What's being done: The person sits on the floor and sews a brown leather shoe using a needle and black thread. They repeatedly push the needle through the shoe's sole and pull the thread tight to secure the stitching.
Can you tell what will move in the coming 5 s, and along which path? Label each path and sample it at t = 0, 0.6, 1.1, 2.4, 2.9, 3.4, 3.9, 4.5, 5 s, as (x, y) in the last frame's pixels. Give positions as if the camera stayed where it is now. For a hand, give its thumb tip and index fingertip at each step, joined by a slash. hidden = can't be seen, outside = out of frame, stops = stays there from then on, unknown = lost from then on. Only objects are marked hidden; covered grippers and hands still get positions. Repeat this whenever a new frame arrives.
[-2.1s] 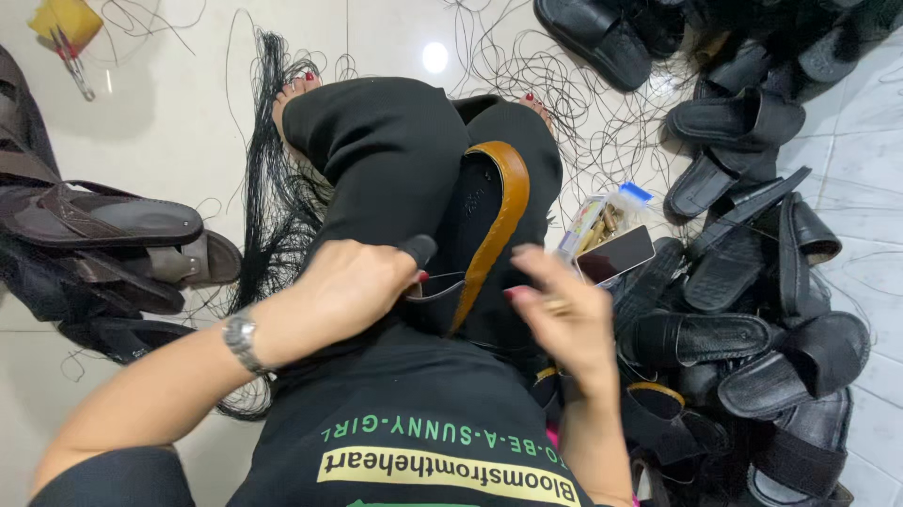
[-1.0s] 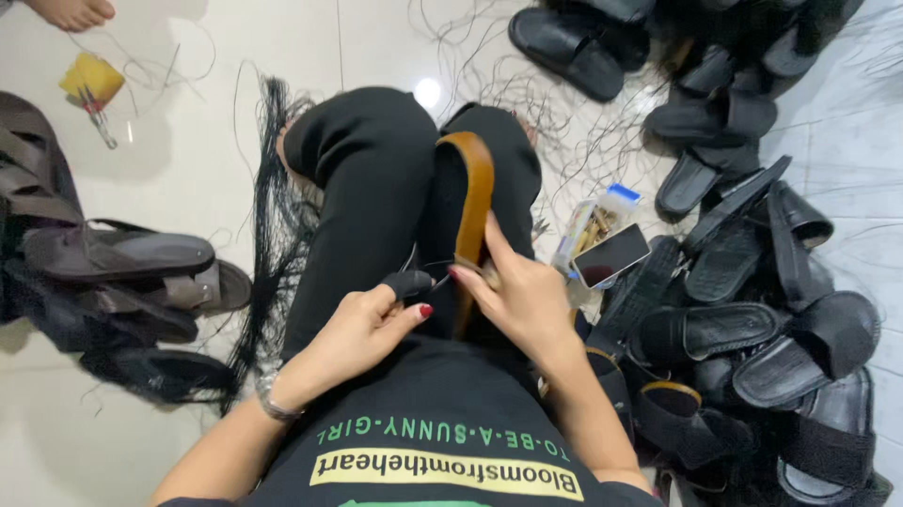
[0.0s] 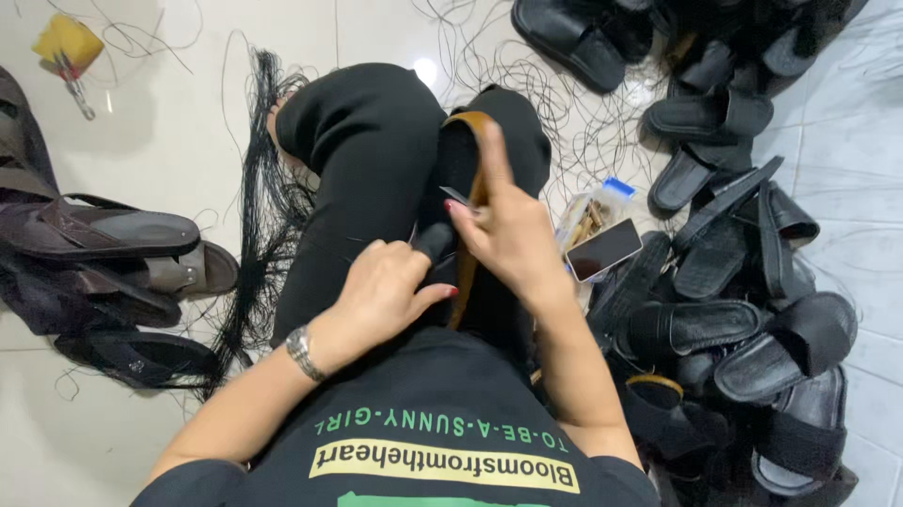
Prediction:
wooden-handled stitching awl: (477, 213) (515, 273) (511, 260) (508, 259) (493, 263) (488, 266) (500, 269) (527, 272) (541, 281)
black sewing thread strand: (430, 268) (404, 252) (429, 257) (426, 257) (440, 269) (443, 253) (450, 263) (469, 264) (443, 258)
left hand: (450, 293)/(417, 282) (304, 208)/(287, 219) (465, 218)/(418, 208) (481, 212)/(454, 197) (438, 267)/(400, 265) (424, 260)/(431, 259) (437, 277)/(445, 270) (449, 259)/(448, 212) (424, 277)/(420, 265)
right hand: (452, 210)/(490, 126) (510, 292)/(488, 256) (507, 277)/(475, 245) (501, 278)/(472, 241) (484, 278)/(472, 255) (484, 276)/(479, 260) (510, 280)/(482, 260) (483, 287)/(489, 285) (509, 291)/(494, 284)

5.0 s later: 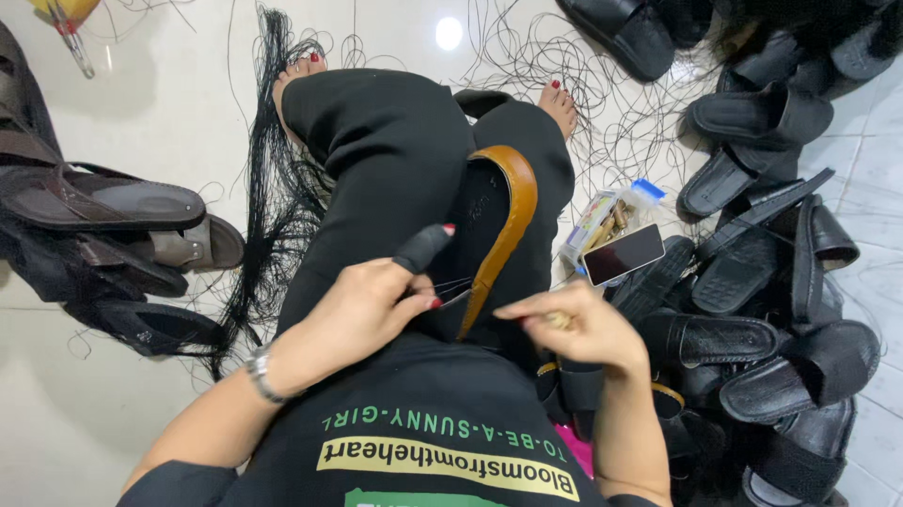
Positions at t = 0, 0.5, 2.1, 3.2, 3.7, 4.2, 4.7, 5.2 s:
wooden-handled stitching awl: (557, 320) hidden (525, 299) (506, 284) (506, 282) (504, 296) (563, 331) (523, 304)
black sewing thread strand: (454, 286) (453, 273) (418, 277) (445, 274) (422, 271) (443, 281) (456, 288) (426, 271)
left hand: (433, 306)/(430, 292) (115, 150)/(76, 136) (173, 147)/(118, 132) (499, 248)/(471, 215) (326, 255)/(291, 253) (435, 305)/(445, 302) (444, 297)/(459, 258) (449, 312)/(425, 302)

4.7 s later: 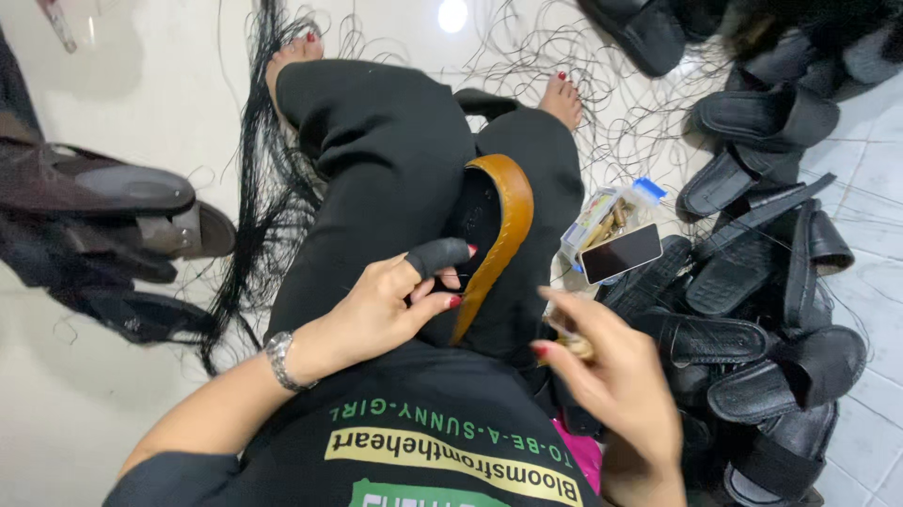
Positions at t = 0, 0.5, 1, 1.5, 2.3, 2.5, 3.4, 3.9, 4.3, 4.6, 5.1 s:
wooden-handled stitching awl: (570, 339) (530, 310) (521, 314) (515, 306) (539, 333) (541, 323) (546, 328) (535, 320) (526, 315) (525, 304) (532, 303)
black sewing thread strand: (463, 292) (431, 271) (409, 259) (443, 279) (475, 294) (480, 295) (450, 290) (452, 269) (459, 306) (462, 294) (379, 266)
left hand: (449, 299)/(467, 260) (453, 315)/(429, 303) (470, 308)/(436, 309) (422, 307)/(382, 304) (452, 292)/(461, 242) (454, 290)/(469, 242) (436, 312)/(433, 297) (117, 156)/(65, 115) (442, 294)/(404, 308) (462, 231)/(475, 249) (187, 191)/(230, 208)
right hand: (549, 345)/(544, 292) (523, 315)/(491, 281) (519, 334)/(491, 281) (500, 311)/(506, 288) (502, 328)/(495, 316) (491, 329)/(494, 326) (511, 326)/(497, 318) unknown

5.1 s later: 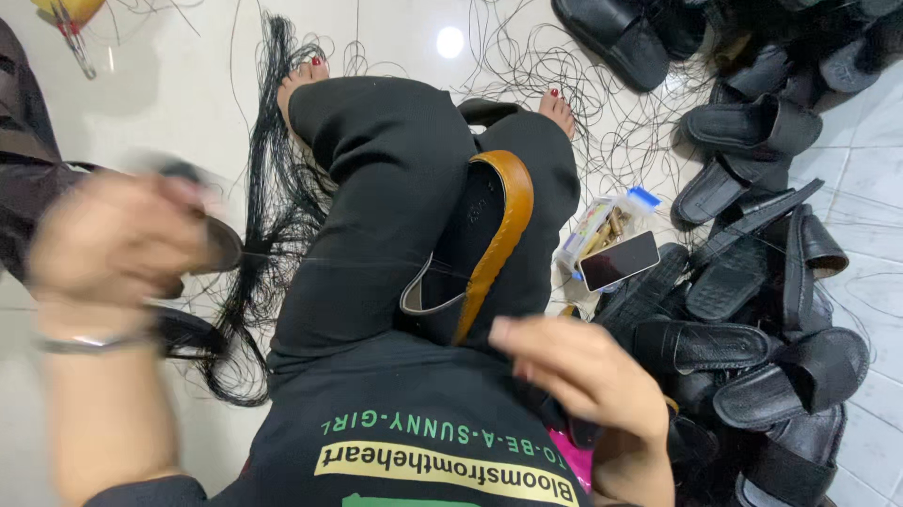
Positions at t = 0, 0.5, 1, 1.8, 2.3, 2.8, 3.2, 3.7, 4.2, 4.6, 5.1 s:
wooden-handled stitching awl: (530, 296) (537, 294) (531, 299) (520, 291) (512, 289) (551, 322) (550, 312) (498, 327) (846, 376) (518, 307) (515, 354)
black sewing thread strand: (381, 266) (432, 273) (445, 273) (460, 278) (463, 274) (481, 288) (493, 292) (446, 290) (446, 261) (471, 289) (461, 314)
left hand: (199, 194)/(238, 212) (373, 198)/(339, 179) (513, 243)/(464, 213) (454, 290)/(413, 284) (447, 284)/(457, 273) (459, 286)/(470, 235) (465, 279)/(476, 234) (443, 314)/(451, 301) (245, 163)/(200, 133) (453, 251)/(424, 291) (453, 252)/(470, 271)
right hand: (520, 369)/(494, 342) (539, 302)/(499, 268) (533, 332)/(501, 266) (518, 312)/(516, 275) (511, 295)/(510, 283) (514, 324)/(509, 302) (506, 313)/(509, 319) (463, 309)/(449, 284) (890, 378)/(884, 391) (477, 293)/(480, 297) (474, 337)/(469, 339)

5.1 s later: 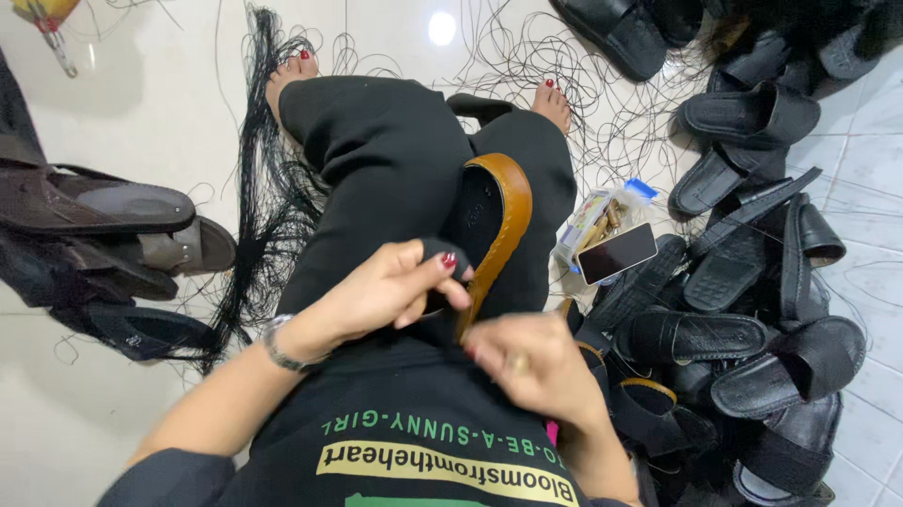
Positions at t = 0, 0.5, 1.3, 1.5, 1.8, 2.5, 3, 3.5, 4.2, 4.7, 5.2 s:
wooden-handled stitching awl: (515, 362) (532, 297) (524, 297) (525, 295) (509, 283) (505, 285) (550, 322) (543, 313) (571, 313) (481, 337) (817, 368)
black sewing thread strand: (460, 321) (419, 258) (450, 272) (450, 270) (446, 271) (461, 279) (480, 283) (484, 285) (501, 287) (446, 300) (445, 266)
left hand: (450, 259)/(468, 277) (107, 139)/(49, 144) (506, 253)/(462, 214) (509, 251)/(465, 214) (496, 244)/(456, 212) (442, 282)/(451, 265) (450, 290)/(457, 228) (472, 281)/(478, 241) (474, 280)/(472, 259) (443, 312)/(449, 300) (253, 189)/(232, 173)
right hand: (473, 346)/(469, 347) (518, 312)/(499, 275) (515, 319)/(500, 271) (522, 315)/(504, 273) (500, 305)/(489, 277) (505, 297)/(505, 284) (510, 338)/(514, 278) (493, 317)/(497, 314) (526, 297)/(556, 325) (465, 301)/(451, 286) (866, 354)/(894, 359)

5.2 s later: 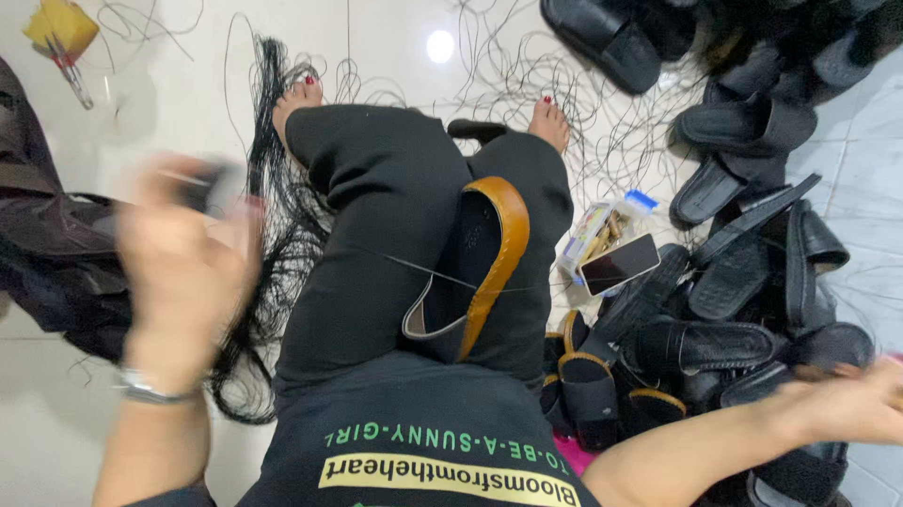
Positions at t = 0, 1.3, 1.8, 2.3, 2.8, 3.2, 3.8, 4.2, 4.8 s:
wooden-handled stitching awl: (825, 373) hidden (548, 300) (537, 313) (525, 303) (515, 297) (506, 295) (561, 335) (544, 326)
black sewing thread strand: (449, 279) (376, 287) (441, 276) (449, 279) (445, 275) (460, 292) (465, 285) (491, 295) (494, 300)
left hand: (262, 209)/(242, 194) (189, 209)/(216, 213) (390, 239)/(344, 230) (501, 257)/(447, 226) (502, 254)/(451, 221) (454, 294)/(426, 283) (454, 293)/(459, 279) (461, 298)/(473, 236) (476, 292)/(478, 253)
right hand: (874, 358)/(902, 362) (533, 379)/(508, 343) (538, 313)/(505, 277) (540, 339)/(505, 278) (515, 324)/(499, 278) (513, 317)/(509, 287) (509, 304)/(505, 283) (533, 340)/(525, 309) (503, 326)/(515, 336)

